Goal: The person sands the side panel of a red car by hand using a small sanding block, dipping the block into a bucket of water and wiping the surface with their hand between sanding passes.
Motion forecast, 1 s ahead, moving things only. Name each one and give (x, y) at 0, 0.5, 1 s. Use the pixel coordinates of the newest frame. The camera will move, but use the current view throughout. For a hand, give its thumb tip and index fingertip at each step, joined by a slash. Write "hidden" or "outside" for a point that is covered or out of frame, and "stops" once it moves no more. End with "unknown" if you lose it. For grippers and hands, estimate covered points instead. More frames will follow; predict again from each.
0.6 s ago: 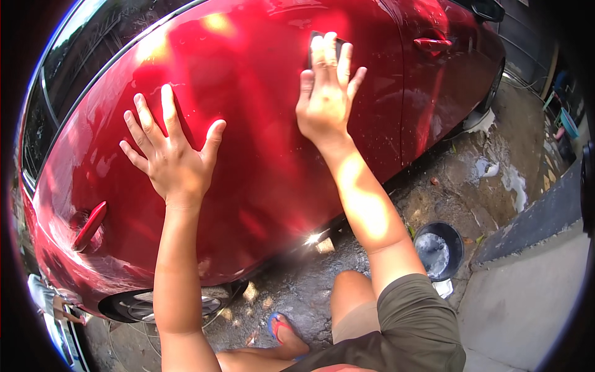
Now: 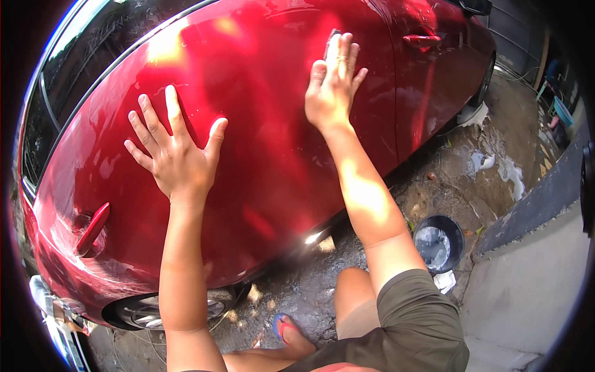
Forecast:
small dark sanding block: (337, 46) (393, 254) (429, 309)
left hand: (223, 122)/(172, 89) (342, 97)/(334, 44) (258, 165)/(273, 109)
right hand: (290, 78)/(312, 44) (393, 256)/(399, 246) (438, 313)/(442, 300)

